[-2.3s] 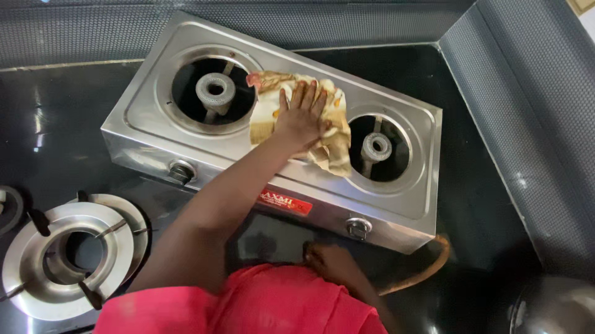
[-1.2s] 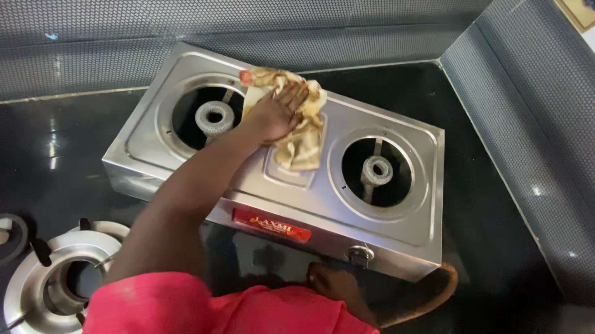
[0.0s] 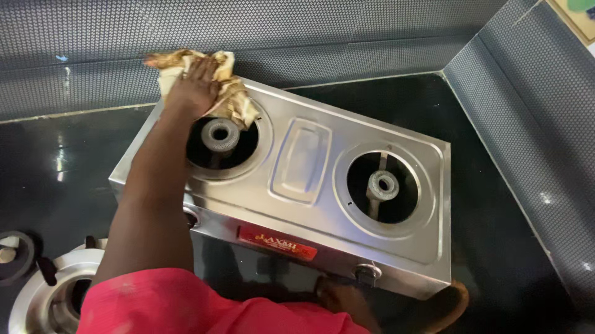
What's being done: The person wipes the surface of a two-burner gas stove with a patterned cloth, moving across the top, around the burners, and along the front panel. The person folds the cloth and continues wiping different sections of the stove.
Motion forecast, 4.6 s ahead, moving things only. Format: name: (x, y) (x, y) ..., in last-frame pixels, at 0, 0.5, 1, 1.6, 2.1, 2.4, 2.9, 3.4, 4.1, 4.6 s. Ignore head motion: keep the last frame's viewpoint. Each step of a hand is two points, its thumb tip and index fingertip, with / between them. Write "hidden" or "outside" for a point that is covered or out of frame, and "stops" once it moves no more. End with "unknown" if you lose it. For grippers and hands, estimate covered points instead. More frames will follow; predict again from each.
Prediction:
cream and brown patterned cloth: (205, 85) (159, 115) (152, 171) (172, 117) (188, 89) (165, 117) (202, 188) (277, 133) (271, 170) (287, 120)
left hand: (217, 84)/(213, 60) (182, 121)/(174, 93) (140, 149)/(146, 160) (185, 115)/(176, 88) (202, 88)/(201, 65) (177, 123)/(175, 96) (221, 201)/(224, 167) (298, 127)/(283, 100) (297, 170)/(289, 138) (310, 116)/(296, 90)

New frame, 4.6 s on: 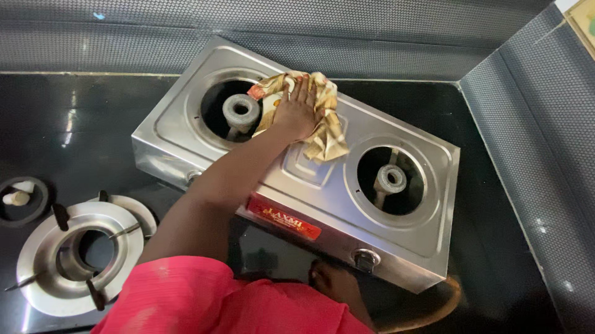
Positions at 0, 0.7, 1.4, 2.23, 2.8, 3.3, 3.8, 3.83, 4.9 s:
cream and brown patterned cloth: (301, 111) (275, 82) (206, 65) (224, 118) (230, 113) (227, 118) (233, 108) (233, 110) (238, 102)
left hand: (324, 110)/(313, 82) (291, 84)/(285, 55) (217, 58)/(204, 38) (251, 125)/(259, 101) (244, 97)/(246, 88) (255, 115)/(252, 100) (241, 95)/(240, 80) (240, 98)/(240, 82) (233, 105)/(236, 83)

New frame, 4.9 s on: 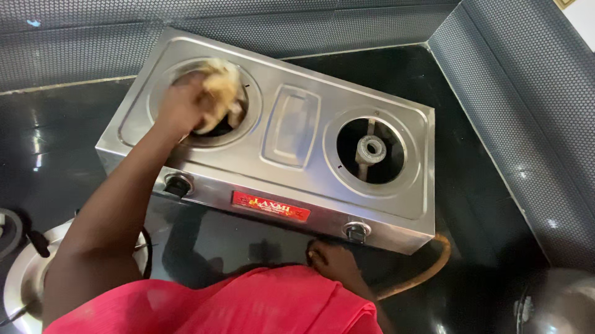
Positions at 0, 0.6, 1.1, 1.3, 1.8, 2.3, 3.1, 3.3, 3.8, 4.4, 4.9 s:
cream and brown patterned cloth: (214, 93) (208, 99) (202, 109) (203, 100) (205, 101) (203, 102) (202, 101) (210, 111) (258, 159) (297, 118) (292, 120)
left hand: (209, 97)/(210, 74) (221, 117)/(235, 110) (227, 103)/(230, 81) (231, 114)/(234, 84) (226, 115)/(239, 107) (235, 114)/(234, 92) (230, 112)/(243, 105) (236, 131)/(248, 109) (259, 174)/(266, 137) (242, 201)/(253, 186) (248, 218)/(256, 207)
right hand: (310, 255)/(313, 252) (312, 251)/(312, 248) (313, 249)/(316, 247) (313, 249)/(316, 248) (314, 249)/(316, 248) (313, 248)/(315, 248) (292, 253)/(295, 249) (292, 246)/(295, 242) (306, 191)/(300, 178) (294, 137)/(291, 109) (287, 147)/(282, 114)

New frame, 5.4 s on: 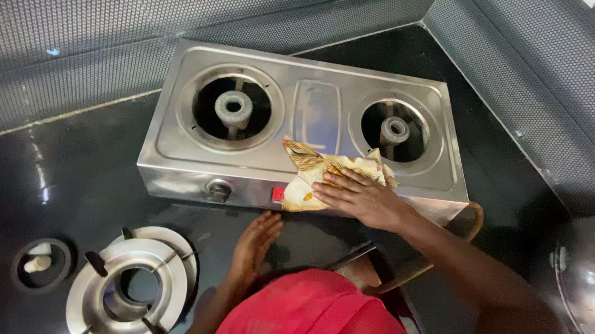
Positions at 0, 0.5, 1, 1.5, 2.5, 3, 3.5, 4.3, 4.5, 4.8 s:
cream and brown patterned cloth: (333, 175) (284, 192) (261, 189) (328, 198) (360, 196) (358, 210) (412, 198) (421, 202) (412, 204) (443, 187)
left hand: (260, 225)/(269, 214) (233, 214)/(256, 201) (238, 215)/(255, 200) (242, 215)/(257, 205) (256, 207)/(260, 206) stops
right hand: (342, 199)/(315, 191) (307, 210)/(276, 202) (271, 213)/(243, 199) (323, 223)/(315, 199) (350, 219)/(366, 198) (366, 232)/(370, 213) (415, 211)/(413, 201) (419, 216)/(437, 200) (414, 214)/(423, 196) (448, 207)/(449, 187)

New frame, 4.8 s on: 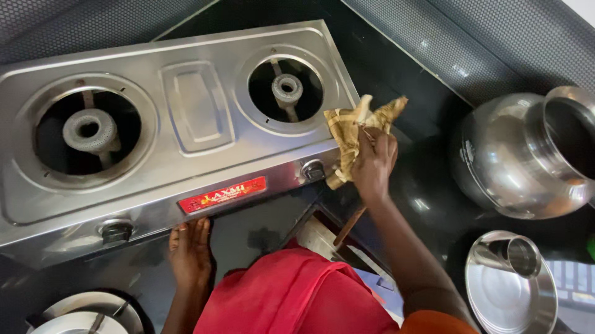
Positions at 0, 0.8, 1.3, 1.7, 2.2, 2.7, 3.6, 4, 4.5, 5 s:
cream and brown patterned cloth: (359, 135) (363, 102) (366, 122) (421, 32) (349, 72) (376, 128) (380, 136) (380, 60) (305, 31) (308, 42)
left hand: (181, 225)/(186, 220) (189, 233)/(188, 222) (188, 233)/(183, 221) (184, 229)/(181, 218) (191, 234)/(186, 221) (190, 234)/(186, 222) (192, 235)/(189, 223) (195, 238)/(191, 226) (202, 237)/(201, 228) (203, 238)/(204, 228)
right hand: (369, 152)/(364, 132) (354, 78)/(350, 84) (370, 116)/(371, 105) (431, 48)/(426, 36) (330, 31)/(320, 48) (349, 82)/(343, 108) (358, 90)/(352, 113) (378, 46)/(376, 48) (287, 21)/outside (292, 26)/(299, 36)

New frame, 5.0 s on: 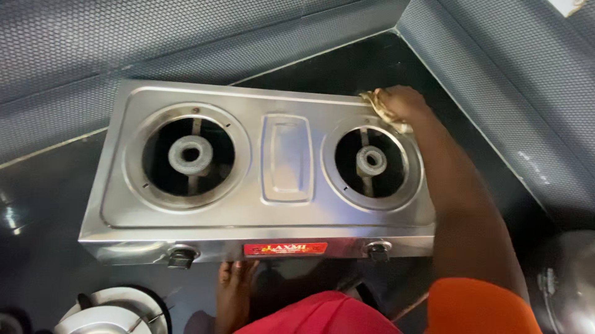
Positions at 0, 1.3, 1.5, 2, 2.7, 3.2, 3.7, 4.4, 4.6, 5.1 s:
cream and brown patterned cloth: (387, 109) (275, 92) (294, 94) (227, 92) (261, 101) (259, 103) (263, 103) (260, 98) (255, 87) (242, 97)
left hand: (237, 263)/(238, 253) (244, 262)/(245, 256) (247, 261)/(243, 263) (251, 261)/(245, 265) (245, 261)/(243, 262) (225, 267)/(230, 263) (228, 266)/(232, 264) (234, 268)/(239, 268) (260, 291)/(267, 293) (212, 44)/(214, 41)
right hand: (377, 93)/(379, 102) (273, 87)/(286, 98) (270, 89)/(285, 100) (201, 80)/(215, 92) (241, 80)/(249, 81) (245, 81)/(249, 83) (248, 81)/(253, 84) (249, 79)/(253, 79) (259, 58)/(260, 62) (231, 63)/(231, 69)

